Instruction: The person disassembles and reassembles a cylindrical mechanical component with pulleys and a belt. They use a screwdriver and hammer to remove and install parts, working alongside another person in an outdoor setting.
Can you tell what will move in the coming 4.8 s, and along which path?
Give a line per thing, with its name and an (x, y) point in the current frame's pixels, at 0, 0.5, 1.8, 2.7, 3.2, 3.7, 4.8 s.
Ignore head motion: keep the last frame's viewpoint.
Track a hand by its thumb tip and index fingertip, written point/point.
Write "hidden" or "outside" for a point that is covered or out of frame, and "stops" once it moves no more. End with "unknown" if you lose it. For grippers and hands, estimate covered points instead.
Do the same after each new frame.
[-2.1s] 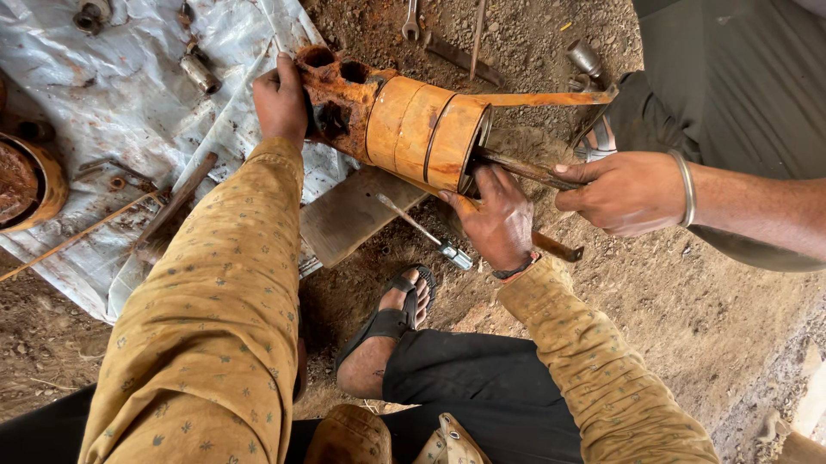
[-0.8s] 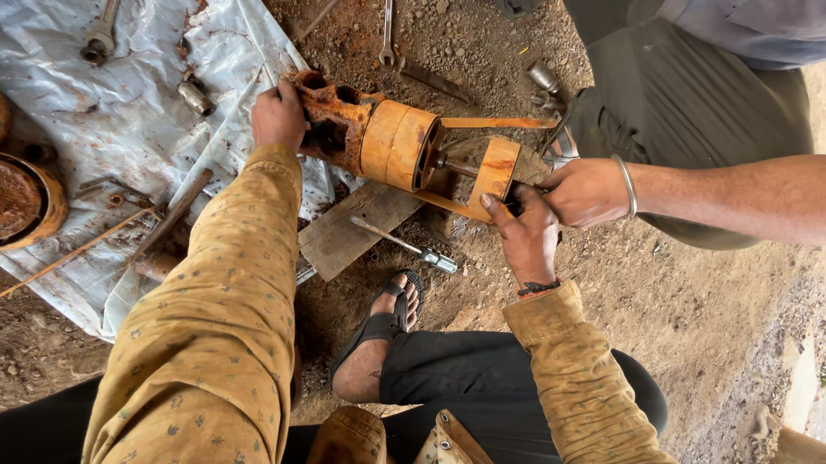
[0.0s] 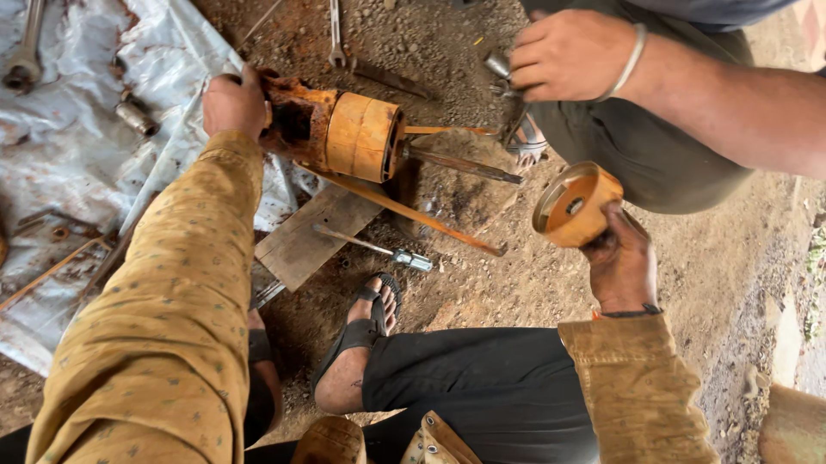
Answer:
rusty orange pump body with shaft: (336, 129) (338, 121) (234, 125) stops
orange cylindrical pump stage bowl: (577, 204) (579, 260) (21, 333) (28, 327) stops
loose orange metal strap: (52, 271) (52, 271) (52, 271) outside outside outside outside
left hand: (251, 64)/(239, 85) (257, 63)/(243, 84) (26, 362)/(53, 364) outside outside outside (123, 104)/(147, 113)
right hand: (618, 204)/(598, 195) (658, 267)/(627, 240) (384, 299)/(370, 280) (263, 91)/(246, 121) (256, 86)/(220, 118) (330, 285)/(305, 269) (401, 266)/(394, 261)

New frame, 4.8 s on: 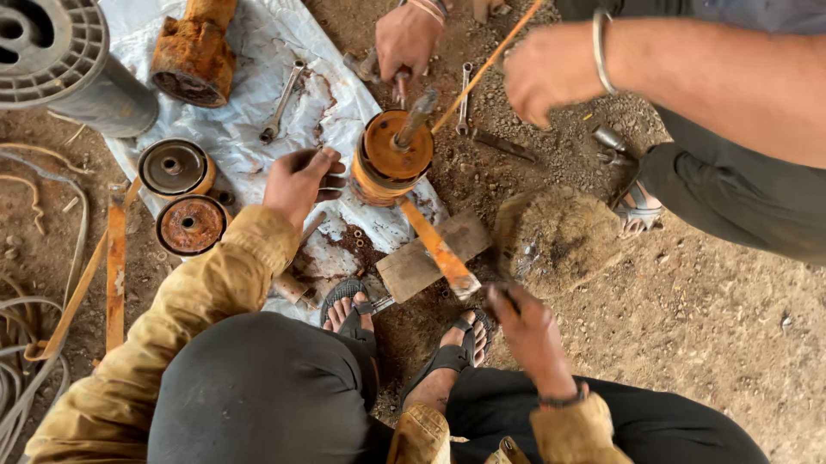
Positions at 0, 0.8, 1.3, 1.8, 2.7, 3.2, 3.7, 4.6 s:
rusty round impeller disc: (398, 142) (398, 142) (398, 142) (400, 130) (407, 136) (407, 132) (409, 154) (408, 150)
left hand: (330, 152)/(339, 159) (337, 123)/(338, 137) (330, 111)/(346, 146) (365, 113)/(364, 130) (376, 115)/(374, 129) (368, 102)/(367, 128) (377, 110)/(374, 132) (379, 113)/(371, 132)
right hand: (497, 294)/(491, 292) (454, 185)/(438, 187) (426, 139)/(427, 151) (436, 115)/(436, 115) (436, 125)/(433, 136) (439, 112)/(436, 125) (432, 116)/(438, 118) (431, 111)/(441, 137)

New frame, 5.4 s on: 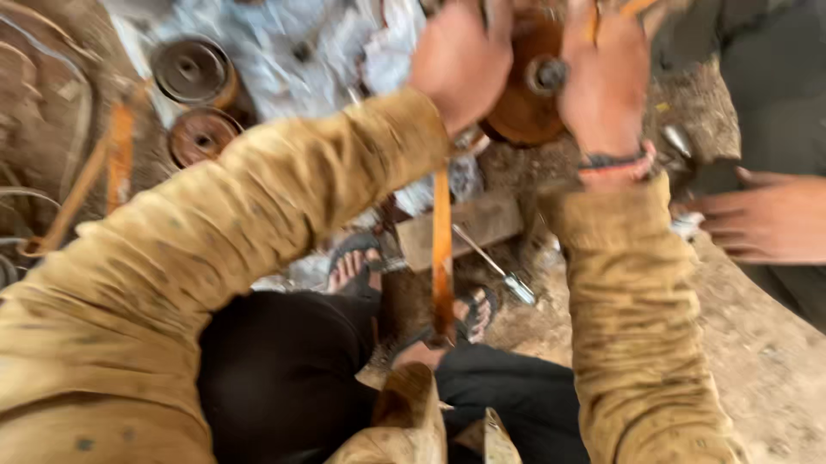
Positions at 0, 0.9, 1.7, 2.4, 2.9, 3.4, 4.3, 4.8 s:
rusty round impeller disc: (536, 80) outside (659, 268) (711, 177) (702, 173) (677, 172) (676, 189) (700, 260)
left hand: (486, 16)/(476, 48) outside (654, 303)/(642, 331) (582, 229)/(570, 232) (578, 238)/(569, 244) (557, 234)/(641, 163) (613, 214)/(653, 151) (672, 256)/(695, 203)

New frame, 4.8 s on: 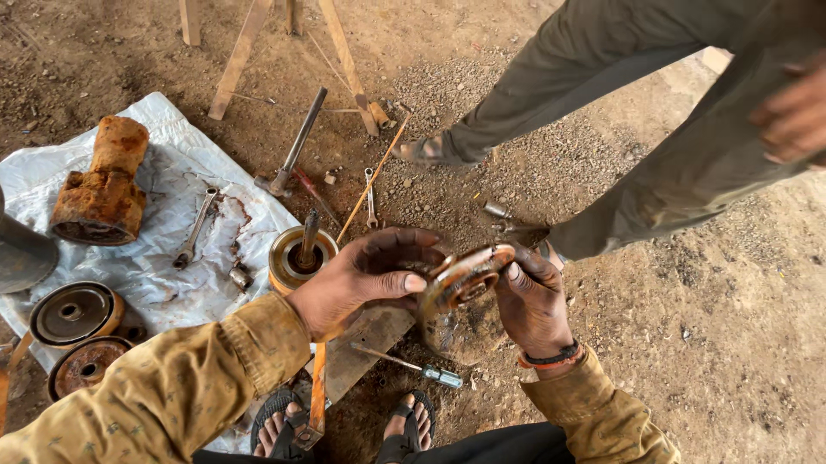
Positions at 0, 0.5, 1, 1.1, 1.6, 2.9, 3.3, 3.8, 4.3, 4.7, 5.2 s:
rusty orange pump body with shaft: (301, 262) (301, 262) (301, 262) (301, 262) (301, 262) (301, 262) (301, 262) (301, 262) (309, 267) (345, 267) (375, 276)
rusty round impeller disc: (465, 280) (475, 343) (464, 315) (463, 309) (465, 312) (46, 444) (145, 434) (140, 441) (135, 449) stops
left hand: (417, 282)/(435, 248) (449, 345)/(455, 323) (441, 324)/(440, 302) (442, 314)/(439, 297) (447, 310)/(443, 300) (51, 434)/(35, 446) (149, 440)/(139, 442) (251, 324)/(233, 269) (292, 296)/(277, 239) (348, 292)/(338, 243) (358, 310)/(368, 259)
right hand: (514, 270)/(513, 250) (507, 307)/(493, 298) (501, 287)/(473, 258) (511, 286)/(465, 254) (526, 300)/(465, 257) (460, 252)/(459, 252) (542, 290)/(538, 288) (441, 328)/(438, 316) (327, 240)/(309, 208) (438, 244)/(446, 235) (507, 290)/(504, 282)

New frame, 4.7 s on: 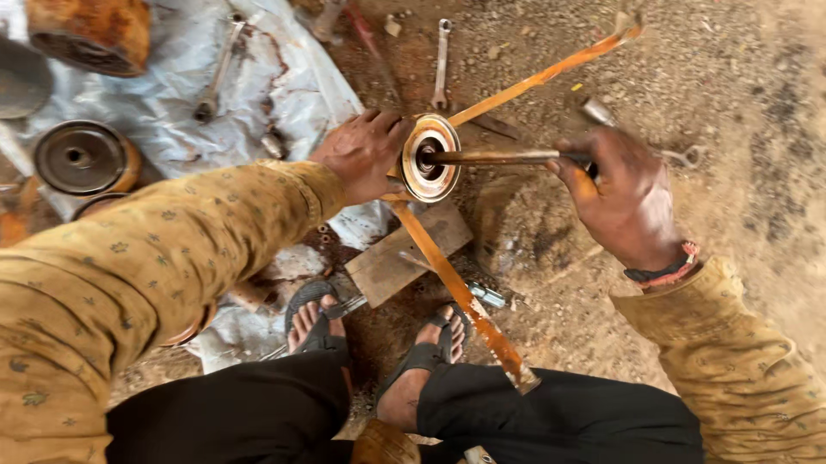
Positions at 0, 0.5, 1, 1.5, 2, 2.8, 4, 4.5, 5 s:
rusty orange pump body with shaft: (410, 160) (435, 171) (446, 165) (435, 160) stops
flat steel chisel: (493, 125) (493, 125) (493, 125) (493, 125) (493, 125) (479, 126) hidden (439, 332) (437, 124)
rusty metal-handled hammer: (252, 295) (252, 295) (252, 295) (252, 295) (252, 295) (252, 295) (253, 237) (381, 225) (558, 271)
screwdriver with teal handle: (462, 282) (462, 282) (462, 282) (442, 277) (451, 282) (419, 269) stops
left hand: (408, 193)/(404, 124) (415, 212)/(434, 150) (430, 195)/(456, 135) (400, 143)/(401, 120) (437, 299)/(452, 258) (225, 127)/(228, 122) (246, 274)/(234, 266) (458, 320)/(448, 309) (465, 80)/(467, 97)
right hand: (555, 161)/(572, 150) (592, 218)/(589, 207) (585, 217)/(584, 211) (462, 301)/(461, 277) (467, 298)/(472, 298) (487, 140)/(501, 119) (422, 266)/(418, 255) (395, 252)/(354, 274) (555, 255)/(538, 260)

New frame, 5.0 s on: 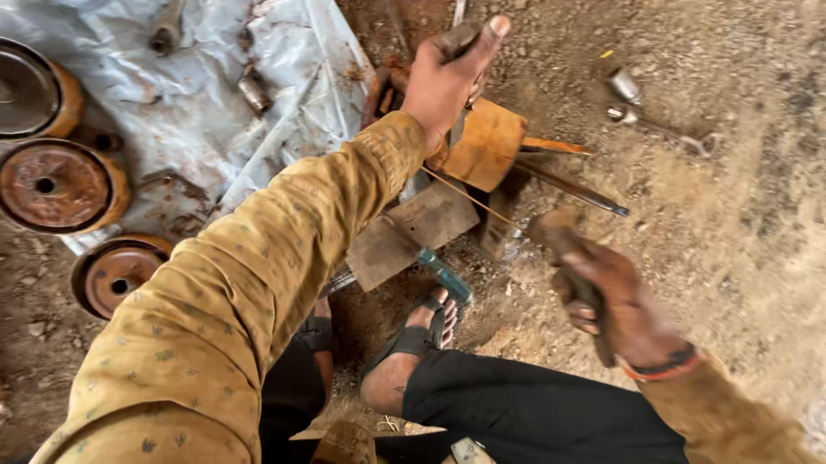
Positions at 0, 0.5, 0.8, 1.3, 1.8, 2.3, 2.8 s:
flat steel chisel: (457, 84) (469, 86) (477, 87) (483, 50) (480, 61) stops
rusty metal-handled hammer: (578, 273) (668, 240) (644, 218) (640, 161) (532, 48) (480, 28) (529, 14)
right hand: (578, 255)/(552, 254) (666, 217)/(631, 242) (695, 189)/(616, 224) (645, 161)/(612, 193) (546, 89)/(565, 66) (529, 28)/(522, 9) (552, 32)/(553, 12)

